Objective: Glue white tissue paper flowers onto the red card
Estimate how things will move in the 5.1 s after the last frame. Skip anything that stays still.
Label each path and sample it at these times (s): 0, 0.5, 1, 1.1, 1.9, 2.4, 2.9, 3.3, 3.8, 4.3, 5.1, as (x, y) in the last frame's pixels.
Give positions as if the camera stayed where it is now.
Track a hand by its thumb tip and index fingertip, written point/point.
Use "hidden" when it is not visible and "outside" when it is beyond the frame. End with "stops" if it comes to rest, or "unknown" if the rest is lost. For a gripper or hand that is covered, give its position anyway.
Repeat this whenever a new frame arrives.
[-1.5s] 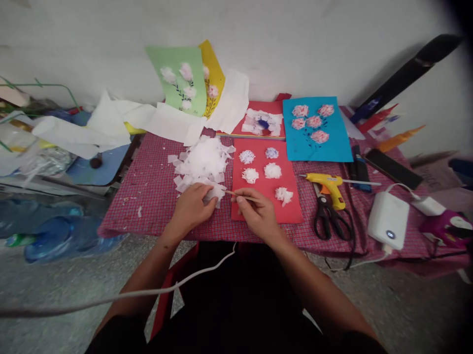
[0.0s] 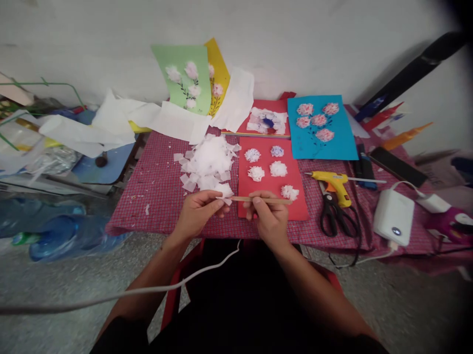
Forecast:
wooden stick: (259, 200) (262, 211) (286, 229) (293, 232) (315, 216) (315, 213) (311, 209) (306, 206) (310, 203) (324, 214) (328, 215)
small white tissue paper square: (226, 199) (233, 211) (258, 232) (262, 228) (288, 203) (289, 198) stops
left hand: (224, 202)/(224, 196) (234, 212)/(235, 208) (259, 235)/(268, 232) (265, 232)/(274, 231) (288, 205)/(288, 206) (277, 204)/(284, 206) (277, 205)/(283, 207) (277, 204)/(284, 205) (280, 204)/(286, 200) (282, 204)/(289, 200) (290, 214)/(291, 208)
right hand: (255, 197)/(250, 197) (259, 211)/(255, 206) (282, 226)/(278, 224) (291, 232)/(285, 227) (305, 214)/(302, 212) (309, 211)/(306, 210) (306, 208)/(302, 204) (298, 203)/(292, 202) (301, 199)/(296, 199) (318, 210)/(312, 211) (322, 213)/(317, 211)

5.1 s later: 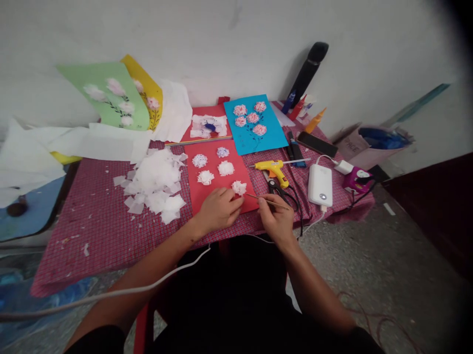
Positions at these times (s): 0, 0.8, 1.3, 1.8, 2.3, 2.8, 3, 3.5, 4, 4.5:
wooden stick: (266, 201) (270, 204) (269, 206) (270, 206) (261, 218) (213, 214) (202, 215) (212, 217) (223, 210) (241, 216)
small white tissue paper square: hidden hidden hidden hidden (177, 201) (169, 203) (173, 204) (184, 211) (196, 216) (216, 228)
left hand: (240, 208)/(242, 202) (242, 222)/(242, 212) (246, 224)/(247, 208) (198, 228)/(202, 221) (181, 207)/(179, 205) (164, 202)/(166, 203) (167, 203)/(169, 204) (179, 215)/(184, 209) (194, 218)/(198, 212) (214, 229)/(219, 226)
right hand: (261, 200)/(258, 199) (264, 205)/(261, 198) (264, 209)/(261, 200) (263, 208)/(262, 200) (251, 217)/(246, 210) (208, 215)/(197, 211) (195, 216)/(183, 212) (204, 220)/(197, 216) (218, 209)/(218, 207) (234, 212)/(231, 213)

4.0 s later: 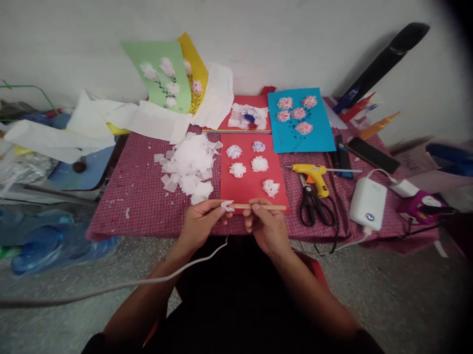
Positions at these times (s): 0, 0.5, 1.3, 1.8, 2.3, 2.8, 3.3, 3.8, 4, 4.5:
wooden stick: (256, 206) (274, 217) (286, 162) (283, 170) (283, 173) (282, 180) stops
small white tissue paper square: (228, 206) (246, 223) (277, 183) (276, 183) (275, 183) stops
left hand: (226, 207)/(229, 203) (243, 223)/(248, 221) (275, 182)/(271, 187) (272, 185)/(269, 191) (273, 184)/(270, 190) (261, 178)/(269, 177) (260, 183)/(266, 183) (262, 188)/(268, 186) (264, 190)/(272, 188) (265, 191)/(272, 189)
right hand: (253, 204)/(251, 202) (268, 211)/(262, 211) (283, 165)/(284, 172) (280, 172)/(280, 179) (279, 176)/(278, 182) (277, 182)/(276, 187) (280, 181)/(277, 186) (282, 182)/(278, 186) stops

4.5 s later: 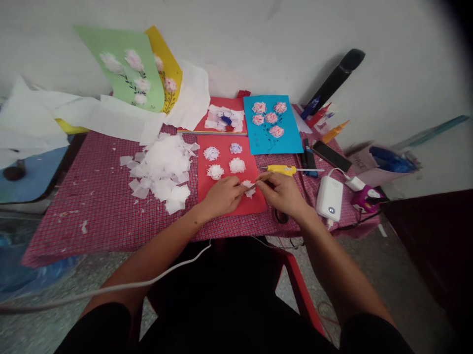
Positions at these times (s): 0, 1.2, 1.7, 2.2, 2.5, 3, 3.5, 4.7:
wooden stick: (259, 181) (263, 180) (272, 178) (266, 181) (284, 180) (279, 213) stops
right hand: (258, 182)/(255, 186) (261, 185)/(257, 183) (266, 181)/(263, 182) (261, 184)/(258, 186) (276, 184)/(271, 183) (274, 215)/(271, 210) stops

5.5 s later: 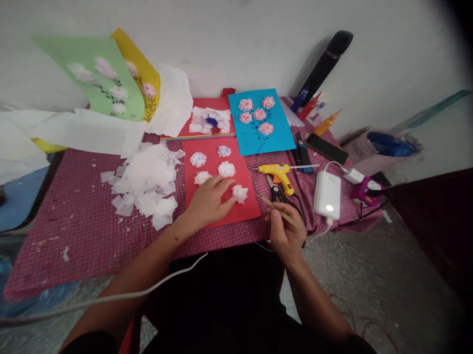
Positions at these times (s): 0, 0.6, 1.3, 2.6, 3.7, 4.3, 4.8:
wooden stick: (279, 211) (271, 215) (272, 217) (261, 217) (267, 202) (266, 202) (269, 209)
left hand: (234, 195)/(235, 182) (242, 202)/(244, 181) (245, 202)/(247, 179) (224, 212)/(230, 195) (228, 197)/(243, 186) (226, 198)/(242, 187) (213, 210)/(227, 200)
right hand: (274, 213)/(272, 207) (268, 216)/(265, 210) (267, 217)/(264, 211) (257, 220)/(253, 214) (262, 201)/(258, 198) (261, 202)/(257, 199) (265, 212)/(260, 207)

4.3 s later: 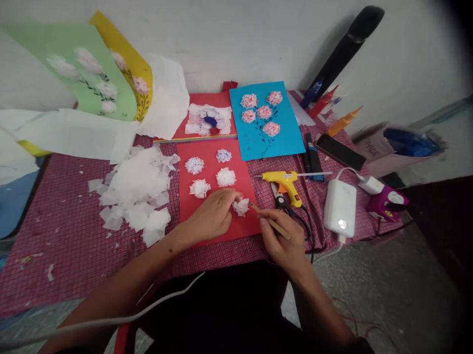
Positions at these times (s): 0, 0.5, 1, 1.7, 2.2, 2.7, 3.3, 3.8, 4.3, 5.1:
wooden stick: (270, 221) (273, 232) (258, 244) (250, 252) (250, 254) (248, 251) (246, 250) (235, 254) (200, 265) (207, 245)
yellow hot glue gun: (284, 182) (284, 182) (284, 182) (284, 182) (284, 182) (284, 182) (284, 182) (284, 182) (284, 182) (296, 178)
left hand: (224, 212)/(242, 200) (209, 226)/(225, 215) (212, 233)/(227, 226) (196, 255)/(198, 252) (155, 254)/(158, 248) (158, 235)/(157, 222) (150, 233)/(154, 233) (150, 236)/(152, 235) (197, 244)/(206, 249) (215, 234)/(217, 243)
right hand: (264, 221)/(259, 217) (268, 235)/(262, 230) (251, 242)/(244, 239) (249, 254)/(243, 254) (249, 255)/(242, 255) (247, 253)/(240, 251) (247, 252)/(240, 251) (236, 256)/(223, 252) (213, 268)/(190, 265) (292, 196)/(294, 189)

